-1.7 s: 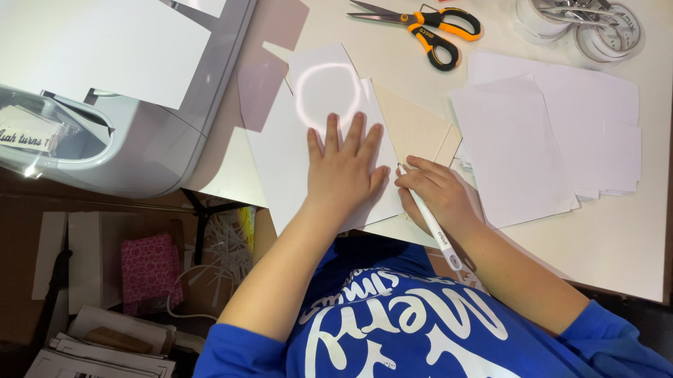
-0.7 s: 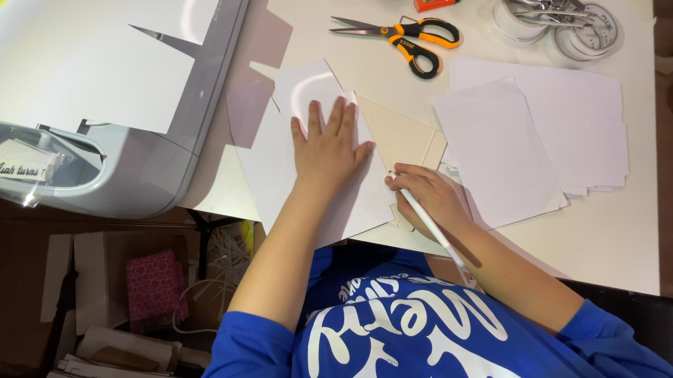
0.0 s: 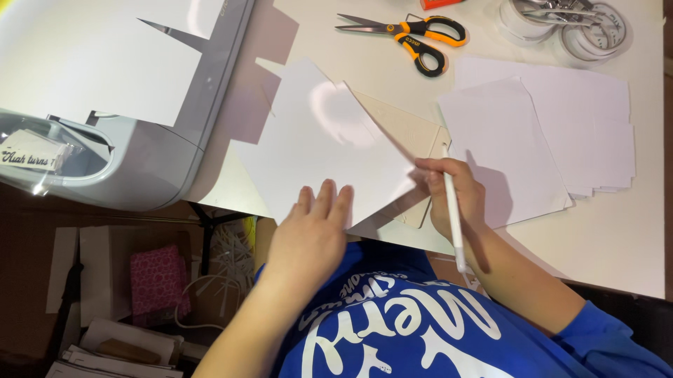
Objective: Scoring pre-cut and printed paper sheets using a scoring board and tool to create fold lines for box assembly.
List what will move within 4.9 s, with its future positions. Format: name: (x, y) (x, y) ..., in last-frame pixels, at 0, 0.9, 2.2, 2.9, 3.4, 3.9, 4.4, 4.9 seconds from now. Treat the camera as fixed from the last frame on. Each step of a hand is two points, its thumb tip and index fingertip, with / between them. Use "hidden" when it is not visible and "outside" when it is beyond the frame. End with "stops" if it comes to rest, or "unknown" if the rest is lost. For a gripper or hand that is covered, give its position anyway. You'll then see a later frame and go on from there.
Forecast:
white scoring stylus: (453, 208) (384, 129) (377, 129) (376, 130) (374, 130) (374, 129) (375, 129) (389, 117)
die-cut box sheet, purple print and white back: (321, 150) (305, 172) (304, 174) stops
left hand: (333, 226)/(345, 189) (376, 163)/(350, 120) (372, 164)/(344, 116) (371, 161)/(345, 111) (367, 162)/(345, 111) (368, 161)/(346, 112) (370, 163)/(347, 115) (375, 238)/(359, 173)
right hand: (430, 171)/(422, 166) (372, 121)/(374, 106) (366, 127)/(369, 106) (368, 125)/(366, 104) (365, 117)/(355, 92) (364, 119)/(359, 99) (363, 118)/(357, 95) (375, 102)/(383, 92)

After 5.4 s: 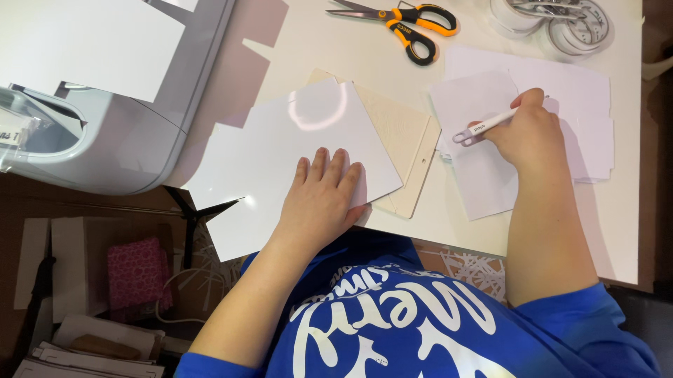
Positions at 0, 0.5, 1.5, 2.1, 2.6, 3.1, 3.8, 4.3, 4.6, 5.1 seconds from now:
white scoring stylus: (496, 120) (506, 113) (444, 146) (439, 119) (446, 95) (445, 115) (448, 107) (479, 92) (443, 106) (460, 130)
die-cut box sheet, purple print and white back: (294, 166) (299, 169) (318, 155) (332, 144) (335, 140) (338, 138) (340, 132) (338, 129) (346, 123) (354, 115)
plain white paper sheet: (491, 144) (487, 144) (404, 95) hidden hidden hidden hidden hidden hidden hidden
left hand: (362, 207)/(354, 166) (366, 202)/(357, 170) (384, 177)/(390, 148) (392, 186)/(400, 165) (393, 188)/(405, 169) (390, 183)/(407, 162) (391, 180)/(407, 160) (377, 127)/(362, 100) (402, 125)/(371, 81) (413, 134)/(380, 78)
right hand: (467, 128)/(517, 112) (484, 125)/(530, 104) (413, 133)/(431, 137) (418, 119)/(438, 111) (418, 107)/(427, 113) (416, 114)/(434, 110) (412, 115)/(425, 112) (437, 92)/(416, 100) (410, 101)/(398, 99) (379, 103)/(369, 94)

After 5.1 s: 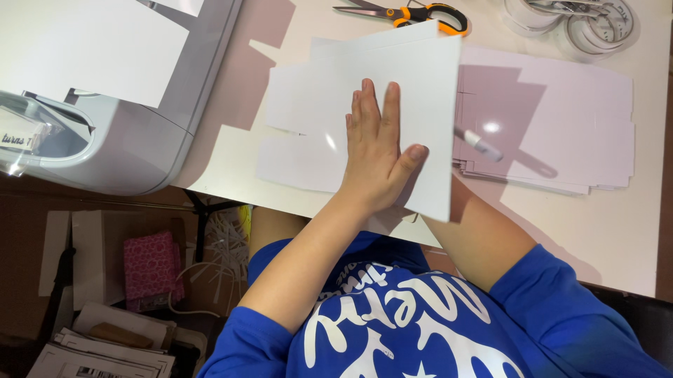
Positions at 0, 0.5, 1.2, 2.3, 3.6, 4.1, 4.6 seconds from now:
white scoring stylus: (466, 136) (396, 162) (354, 197) (410, 160) (379, 117) stops
die-cut box sheet, purple print and white back: (357, 121) (349, 123) (363, 142) (333, 128) (298, 155) (291, 150) (298, 149)
plain white paper sheet: hidden (369, 150) (338, 136) (318, 142) (310, 176) (302, 172) (298, 170)
left hand: (417, 141)/(384, 83) (345, 131)/(356, 84) (301, 129)/(319, 128) (312, 158)/(304, 138) (377, 210)/(378, 169) (367, 214)/(367, 168) (361, 209)/(361, 166)
right hand: (383, 109)/(374, 99) (372, 129)/(371, 95) (324, 207)/(317, 166) (386, 129)/(401, 113) (374, 103)/(387, 96) (366, 116)/(383, 106) (369, 117)/(387, 101)

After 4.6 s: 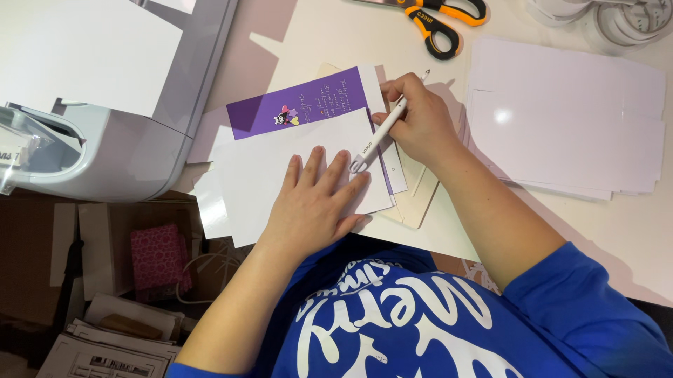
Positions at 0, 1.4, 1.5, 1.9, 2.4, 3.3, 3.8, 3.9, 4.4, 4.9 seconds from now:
white scoring stylus: (388, 123) (379, 130) (378, 131) (378, 132) (379, 133) (416, 169) (417, 177) (416, 176) (432, 163) (437, 174)
die-cut box sheet, purple print and white back: (301, 153) (299, 171) stops
plain white paper sheet: (301, 176) (308, 197) stops
left hand: (367, 218)/(367, 171) (362, 158)/(355, 120) (363, 158)/(356, 120) (363, 159)/(356, 121) (364, 159)/(356, 121) (365, 157)/(355, 119) (365, 157)/(355, 119) (365, 157)/(355, 119) (366, 157)/(356, 118) (386, 177)/(356, 118)
right hand: (375, 118)/(395, 101) (369, 110)/(368, 93) (369, 110)/(381, 108) (369, 109)/(381, 109) (371, 111)/(368, 92) (396, 183)/(412, 153) (412, 199)/(408, 163) (417, 197)/(407, 163) (413, 185)/(424, 154) (413, 180)/(430, 158)

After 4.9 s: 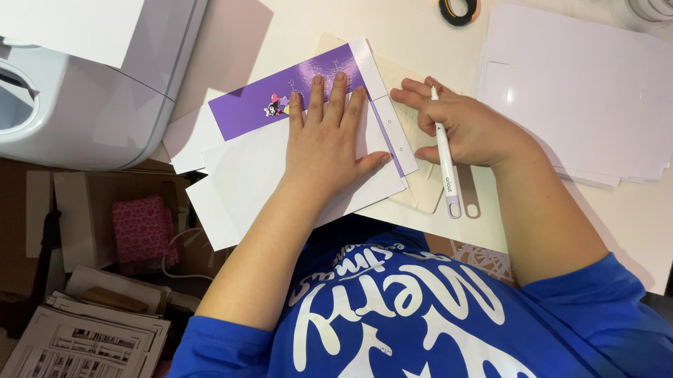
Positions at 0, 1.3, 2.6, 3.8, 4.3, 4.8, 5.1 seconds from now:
white scoring stylus: (444, 152) (379, 104) (381, 101) (442, 177) (439, 179) (440, 178) (451, 161)
right hand: (418, 158)/(438, 134) (375, 88)/(375, 76) (376, 90)/(384, 72) (420, 183)/(440, 165) (419, 177)/(446, 162) (418, 174)/(445, 160) (426, 144)/(420, 110)

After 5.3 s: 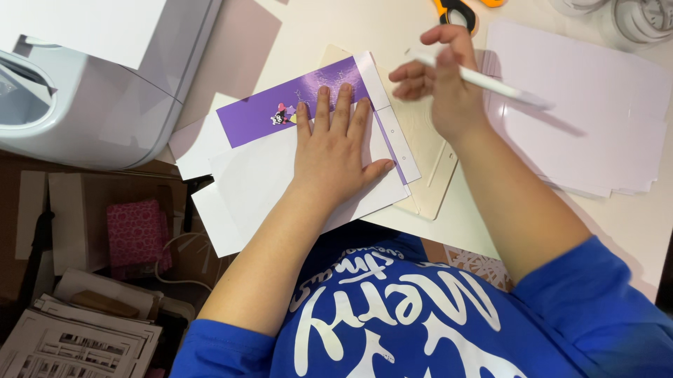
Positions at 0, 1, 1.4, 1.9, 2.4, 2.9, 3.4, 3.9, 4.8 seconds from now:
white scoring stylus: (478, 78) (440, 47) (411, 54) (409, 56) (406, 61) (418, 76) (456, 149) (458, 76) (395, 65)
left hand: (393, 160)/(363, 98) (391, 159)/(363, 100) (378, 140)/(359, 90) stops
right hand: (443, 55)/(426, 45) (392, 29)/(396, 33) (363, 49)/(373, 56) (361, 49)/(372, 59) (360, 50)/(369, 61) (374, 72)/(386, 82) (401, 140)/(413, 149) (397, 62)/(405, 52) (363, 49)/(371, 39)

